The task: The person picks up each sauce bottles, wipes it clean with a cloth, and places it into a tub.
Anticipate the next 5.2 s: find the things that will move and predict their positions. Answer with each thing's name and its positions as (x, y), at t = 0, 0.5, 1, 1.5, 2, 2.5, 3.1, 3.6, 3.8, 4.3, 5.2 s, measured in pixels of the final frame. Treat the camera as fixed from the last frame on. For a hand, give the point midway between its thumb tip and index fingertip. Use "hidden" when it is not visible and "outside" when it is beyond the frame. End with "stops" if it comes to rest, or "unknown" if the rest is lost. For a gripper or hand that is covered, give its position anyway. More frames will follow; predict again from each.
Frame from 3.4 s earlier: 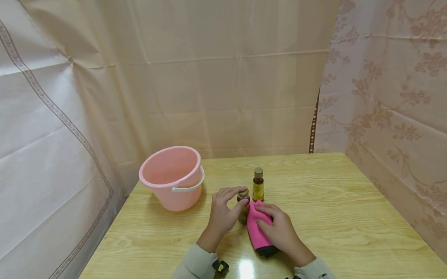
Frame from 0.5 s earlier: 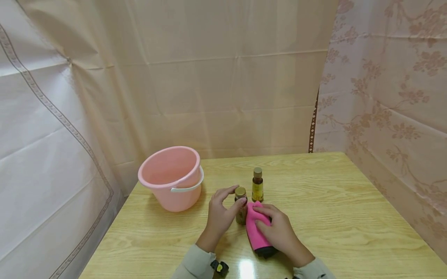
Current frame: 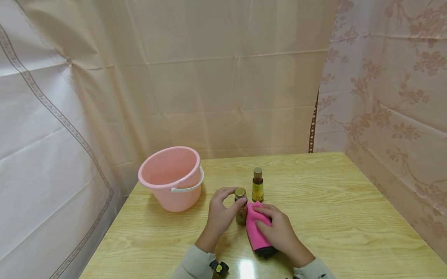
brown sauce bottle with gold cap: (241, 208) (239, 205) (230, 187) (214, 171) (191, 149) (183, 146) (176, 159) (174, 166) (177, 167) (175, 174) (176, 177)
left hand: (244, 193) (242, 188) (231, 172) (214, 153) (190, 129) (182, 129) (174, 146) (172, 153) (174, 157) (173, 164) (176, 171)

